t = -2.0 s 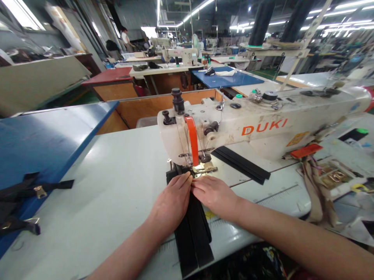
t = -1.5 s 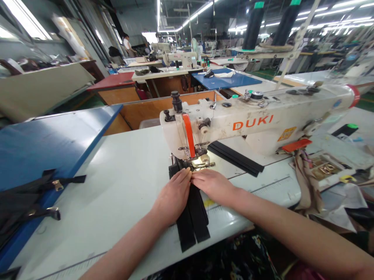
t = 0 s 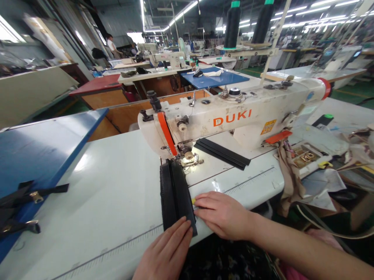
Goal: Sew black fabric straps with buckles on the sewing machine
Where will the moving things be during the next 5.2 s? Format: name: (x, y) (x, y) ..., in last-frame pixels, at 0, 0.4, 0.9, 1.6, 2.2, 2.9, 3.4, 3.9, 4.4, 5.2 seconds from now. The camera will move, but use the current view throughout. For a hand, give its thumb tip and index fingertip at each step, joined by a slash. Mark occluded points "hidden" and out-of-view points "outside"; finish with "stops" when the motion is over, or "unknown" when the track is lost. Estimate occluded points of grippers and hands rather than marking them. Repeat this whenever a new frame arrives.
black zipper panel with strap: (176, 198) (176, 198) (176, 197) (176, 197) (176, 194) (178, 195) (177, 196) (175, 197) (176, 195) (181, 209)
left hand: (180, 248)/(194, 236) (181, 249)/(195, 236) (182, 249)/(194, 235) (186, 247)/(196, 233) (183, 248)/(195, 234) (189, 242)/(197, 232) (184, 245)/(196, 230) (168, 247)/(190, 232) (177, 234)/(191, 216) (175, 191)/(182, 173)
right hand: (203, 220)/(195, 214) (203, 221)/(194, 215) (205, 225)/(196, 219) (202, 224)/(196, 220) (199, 225)/(192, 218) (198, 225)/(200, 224) (204, 226)/(197, 221) (210, 228)/(202, 222) (203, 231)/(195, 220) (189, 208)/(187, 205)

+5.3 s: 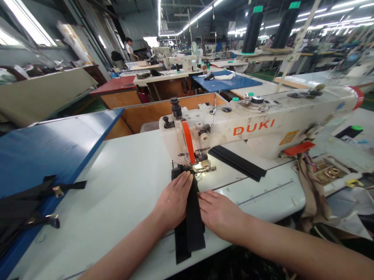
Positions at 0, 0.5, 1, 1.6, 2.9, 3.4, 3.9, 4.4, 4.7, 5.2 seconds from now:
black zipper panel with strap: (190, 218) (187, 222) (186, 218) (188, 223) (190, 234) (190, 228) (193, 217) (192, 206) (188, 202) (187, 202)
left hand: (184, 197)/(192, 179) (179, 210)/(192, 190) (178, 210)/(192, 188) (178, 212)/(191, 189) (182, 207)/(193, 189) (188, 199)/(194, 187) (190, 189)/(194, 179) (198, 220)/(198, 199) (193, 249)/(204, 234) (185, 251)/(203, 242)
right hand: (198, 217)/(196, 214) (194, 246)/(195, 234) (190, 244)/(193, 234) (191, 242)/(194, 233) (196, 206)/(193, 204) (196, 205)/(194, 203) (197, 193)/(195, 192) (201, 194)/(193, 189) (206, 199)/(198, 196) (212, 212)/(205, 208)

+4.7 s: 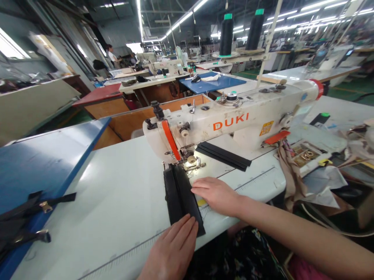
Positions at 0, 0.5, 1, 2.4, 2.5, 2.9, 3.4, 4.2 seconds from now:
black zipper panel with strap: (182, 200) (181, 199) (181, 199) (184, 202) (184, 202) (184, 201) (176, 181) (162, 162)
left hand: (189, 242)/(199, 227) (181, 245)/(198, 234) (186, 247)/(200, 236) (197, 247)/(206, 236) (197, 245)/(205, 236) (194, 241)/(203, 234) (186, 205)/(192, 199) (179, 177)/(183, 174)
right hand: (200, 195)/(192, 193) (206, 206)/(199, 204) (207, 211)/(199, 208) (218, 233)/(205, 231) (217, 234)/(205, 232) (214, 231)/(204, 229) (198, 198)/(197, 198) (193, 181)/(192, 182)

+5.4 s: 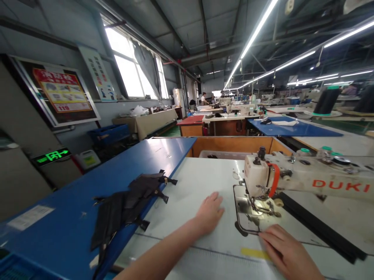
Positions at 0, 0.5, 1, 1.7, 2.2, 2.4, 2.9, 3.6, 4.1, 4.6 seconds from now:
black zipper panel with gold pull: (142, 185) (143, 182) (170, 193) (226, 215) (227, 216) (229, 218) (230, 218) (228, 211) (233, 214) (233, 214)
black fabric strap: (318, 223) (318, 223) (318, 223) (318, 223) (318, 223) (318, 223) (318, 223) (307, 208) (339, 220) outside
left hand: (220, 207)/(220, 197) (170, 176)/(165, 177) unknown
right hand: (265, 242)/(259, 241) (266, 237)/(259, 237) (266, 239)/(259, 236) (264, 235)/(257, 234) (238, 244)/(227, 231) (239, 250)/(233, 245) (238, 264)/(238, 265) (321, 221)/(317, 221) (365, 234)/(359, 232) outside/(278, 275)

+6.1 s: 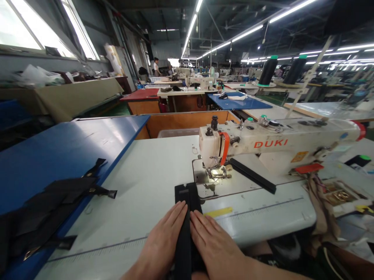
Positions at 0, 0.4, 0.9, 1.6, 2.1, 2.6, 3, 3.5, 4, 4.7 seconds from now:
black zipper panel with gold pull: (188, 212) (189, 216) (199, 219) (200, 228) (200, 224) (199, 223) (200, 223) (199, 227) (197, 228) (203, 213)
black fabric strap: (183, 237) (181, 240) (194, 232) (208, 228) (210, 222) (209, 221) (210, 221) (210, 226) (208, 230) (214, 214)
left hand: (175, 230)/(190, 207) (172, 225)/(186, 204) (185, 219)/(195, 200) (196, 207)/(206, 194) (195, 207)/(205, 191) (195, 206)/(204, 191) (195, 206)/(204, 191) (194, 201)/(205, 191) (197, 198)/(206, 190) (206, 188)/(209, 183)
right hand: outside/(188, 223) (201, 246)/(191, 223) (203, 222)/(197, 206) (209, 231)/(200, 217) (207, 232)/(200, 217) (207, 233)/(199, 218) (207, 234)/(200, 219) (218, 270)/(208, 225) (207, 209)/(206, 208) (210, 198)/(210, 198)

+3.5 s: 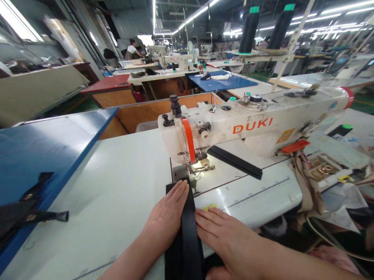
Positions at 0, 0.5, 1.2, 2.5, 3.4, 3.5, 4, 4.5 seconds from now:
black zipper panel with gold pull: (180, 233) (179, 233) (185, 216) (181, 208) stops
black fabric strap: (190, 233) (189, 234) (195, 218) (194, 205) stops
left hand: (175, 203)/(188, 188) (178, 198)/(189, 186) (187, 186)/(192, 178) (195, 254)/(206, 238) (195, 259)/(207, 246) (195, 261)/(207, 246) (193, 257)/(207, 244) (197, 262)/(208, 243)
right hand: (204, 276)/(191, 227) (190, 209)/(189, 207) (194, 195)/(193, 194) (218, 227)/(207, 224) (218, 236)/(207, 229) (218, 235)/(207, 229) stops

